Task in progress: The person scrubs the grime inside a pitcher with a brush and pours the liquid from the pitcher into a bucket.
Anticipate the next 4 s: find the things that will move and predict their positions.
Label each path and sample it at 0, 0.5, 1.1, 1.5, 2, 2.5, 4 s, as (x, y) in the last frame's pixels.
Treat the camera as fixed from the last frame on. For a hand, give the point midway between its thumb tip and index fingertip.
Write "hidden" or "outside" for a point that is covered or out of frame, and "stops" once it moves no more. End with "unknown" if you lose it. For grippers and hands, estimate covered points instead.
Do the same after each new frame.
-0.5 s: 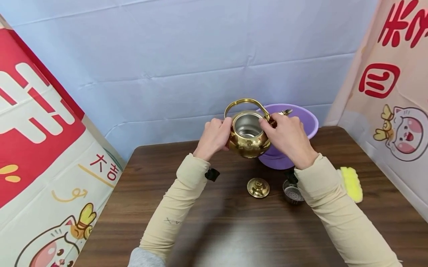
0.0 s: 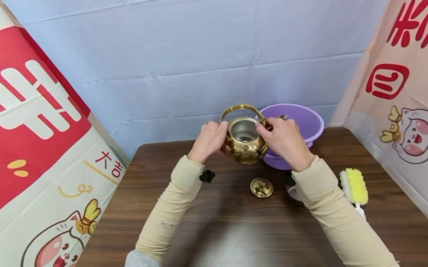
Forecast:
gold metal teapot pitcher: (245, 142) (238, 148) (230, 155) (227, 160) (225, 167) (224, 175) (224, 184)
left hand: (230, 132) (224, 138) (217, 145) (214, 150) (212, 159) (212, 167) (213, 176)
right hand: (267, 129) (260, 136) (252, 142) (247, 148) (243, 154) (241, 163) (239, 170)

